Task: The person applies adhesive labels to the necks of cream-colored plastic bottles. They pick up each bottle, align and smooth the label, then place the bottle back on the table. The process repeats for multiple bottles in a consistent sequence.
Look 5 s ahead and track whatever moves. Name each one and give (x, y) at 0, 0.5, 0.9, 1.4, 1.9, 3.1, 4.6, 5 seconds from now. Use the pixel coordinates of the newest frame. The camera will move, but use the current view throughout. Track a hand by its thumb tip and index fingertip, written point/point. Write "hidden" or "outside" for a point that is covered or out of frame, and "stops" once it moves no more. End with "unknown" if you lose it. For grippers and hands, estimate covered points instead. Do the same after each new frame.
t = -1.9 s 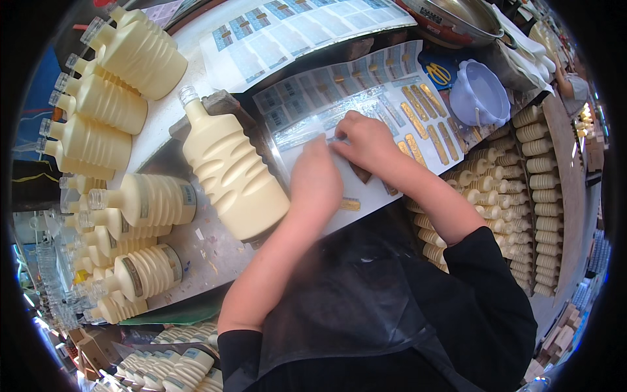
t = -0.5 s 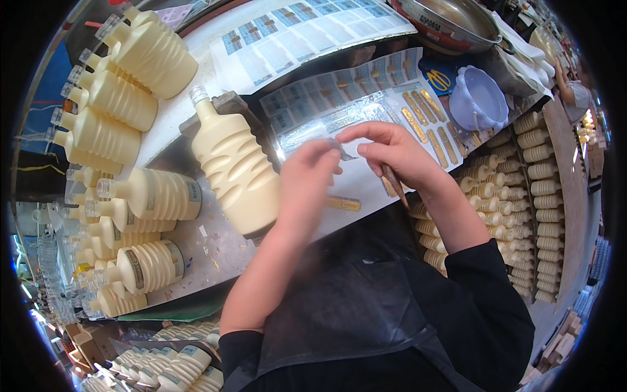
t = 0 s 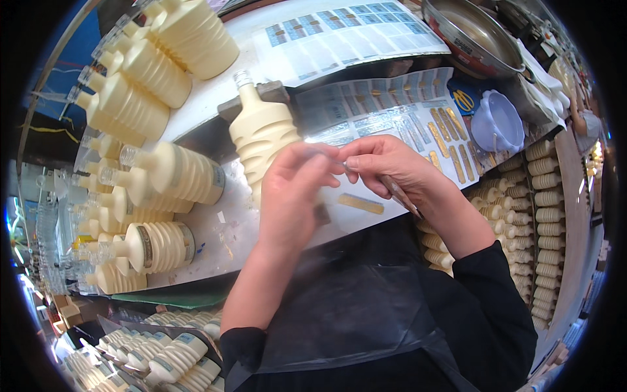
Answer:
long blue-grey strip label: (338, 163) (288, 161) (267, 149) (257, 125) (262, 124) (267, 126) stops
flat brown scraper: (402, 197) (345, 199) (318, 183) (308, 169) (310, 165) (313, 161) (325, 155) (320, 164)
left hand: (311, 154)/(325, 151) (266, 164)/(268, 156) (253, 160)/(257, 162) (230, 126)/(228, 125) (233, 126)/(229, 118) (241, 126)/(250, 117) (233, 130)/(247, 121) (238, 124)/(254, 120)
right hand: (349, 157)/(340, 164) (322, 156)/(314, 153) (300, 137)/(291, 136) (289, 122)/(284, 120) (295, 119)/(290, 116) (271, 121)/(293, 109) (285, 107)/(279, 109) (276, 117)/(279, 113)

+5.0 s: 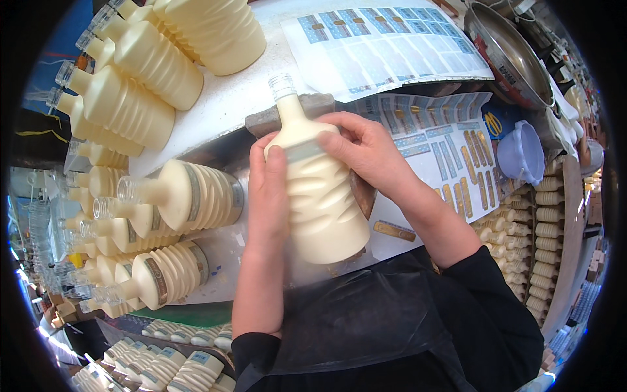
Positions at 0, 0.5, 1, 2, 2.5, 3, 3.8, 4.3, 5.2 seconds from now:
long blue-grey strip label: (305, 151) (306, 150) (313, 148) (318, 147) (301, 152) stops
flat brown scraper: (364, 195) (373, 190) (376, 185) (390, 186) (378, 199) (361, 200) (363, 199) (373, 198) (356, 202)
left hand: (271, 143)/(285, 134) (244, 153)/(278, 135) (276, 153)/(285, 136) (317, 175)/(278, 137) (290, 174)/(262, 139) (275, 149)/(270, 137) (280, 149)/(271, 136) (278, 144)/(273, 133) (278, 142)/(278, 134)
right hand: (318, 137)/(316, 127) (332, 135)/(321, 127) (338, 136)/(324, 126) (352, 129)/(332, 126) (344, 138)/(327, 121) (315, 141)/(326, 131) (320, 140)/(323, 129) (340, 137)/(322, 127) (311, 144)/(326, 126)

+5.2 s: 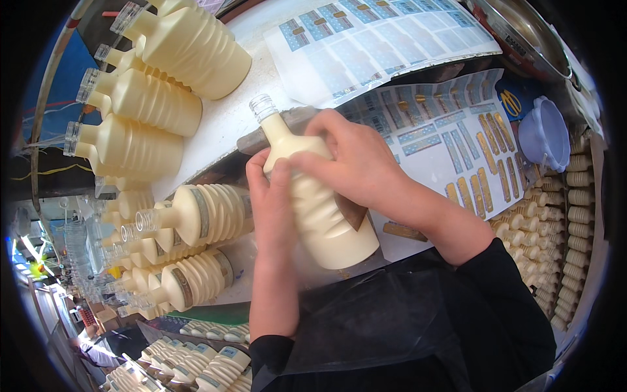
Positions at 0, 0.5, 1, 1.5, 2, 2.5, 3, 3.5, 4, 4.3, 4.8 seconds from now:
long blue-grey strip label: (300, 164) (299, 167) (297, 165) (291, 167) (301, 160) (310, 155) (303, 159) (298, 164) (298, 164) (299, 164) (302, 159)
flat brown scraper: (352, 211) (354, 211) (378, 217) (378, 239) (387, 219) (389, 213) (374, 196) (370, 194) (368, 196) (364, 200) (370, 183)
left hand: (273, 158)/(276, 147) (278, 156)/(276, 148) (261, 162)/(273, 147) (290, 192)/(286, 157) (310, 185)/(274, 157) (310, 185)/(271, 157) (263, 167)/(268, 157) (253, 168)/(267, 151) (249, 166)/(272, 149) (261, 164)/(277, 150) (245, 166)/(272, 149)
right hand: (299, 159)/(317, 136) (304, 153)/(320, 141) (342, 153)/(322, 142) (352, 172)/(335, 147) (351, 166)/(331, 142) (358, 161)/(340, 139) (323, 137)/(315, 134) (319, 139)/(312, 138) (319, 137)/(310, 138) (313, 145)/(311, 138) (335, 126)/(326, 127)

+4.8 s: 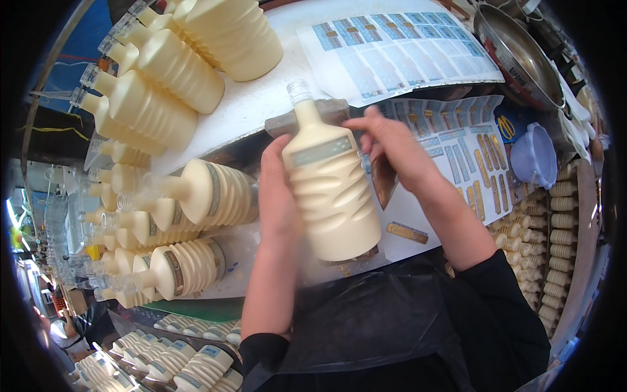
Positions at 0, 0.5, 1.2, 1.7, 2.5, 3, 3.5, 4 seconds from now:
cream ribbed bottle: (330, 184) (331, 196) (335, 190) (339, 198) (331, 186) stops
flat brown scraper: (383, 180) (289, 103) (319, 104) (292, 108) (354, 105) (368, 190) stops
left hand: (265, 149)/(292, 138) (284, 149)/(294, 140) (283, 156)/(296, 139) (285, 154)/(302, 137) (279, 155)/(290, 142) (287, 147)/(303, 146) (279, 146)/(306, 140) (277, 146)/(303, 140)
right hand: (360, 123)/(346, 125) (306, 109)/(299, 83) (334, 104)/(326, 77) (307, 116)/(301, 85) (363, 106)/(363, 80) (336, 142)/(333, 137) (338, 139)/(338, 134) (337, 142)/(340, 135)

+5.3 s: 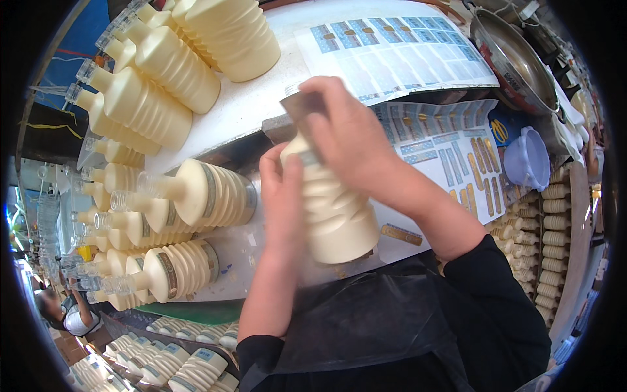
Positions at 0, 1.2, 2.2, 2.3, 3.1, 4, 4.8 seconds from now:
long blue-grey strip label: (309, 158) (311, 153) (307, 152) (309, 148) (313, 141) stops
flat brown scraper: (300, 111) (339, 108) (459, 124) (466, 125) hidden (382, 257) (381, 258)
blue barcode label: hidden hidden (452, 75) (455, 83) (349, 228) (340, 230) (341, 230)
left hand: (287, 152)/(293, 145) (335, 208)/(279, 171) (320, 219)/(277, 184) (312, 220)/(274, 190) (329, 218)/(293, 193) (332, 236)/(288, 200) (334, 234)/(290, 198)
right hand: (318, 115)/(309, 86) (359, 104)/(347, 89) (461, 90)/(456, 79) (461, 93)/(459, 87) (361, 262)/(357, 254) (351, 219)/(366, 184) (347, 223)/(360, 187)

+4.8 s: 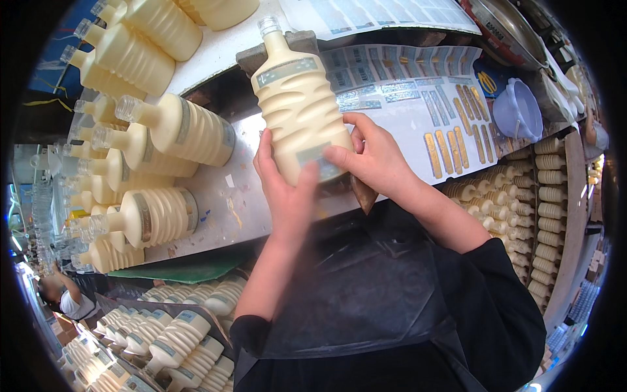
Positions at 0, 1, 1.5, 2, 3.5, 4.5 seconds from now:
cream ribbed bottle: (302, 112) (304, 111) (302, 109) (304, 110) (284, 116) (299, 95)
flat brown scraper: (364, 193) (341, 174) (325, 161) (293, 187) (427, 203) (418, 206)
left hand: (312, 164)/(266, 131) (257, 157)/(265, 131) (287, 151)/(266, 132) (259, 155)/(272, 135) (300, 175)/(269, 147) (357, 161)/(359, 149)
right hand: (325, 152)/(339, 121) (332, 190)/(318, 185) (337, 162)/(328, 144) (318, 211)/(303, 199) (420, 168)/(417, 167) (387, 160)/(377, 140)

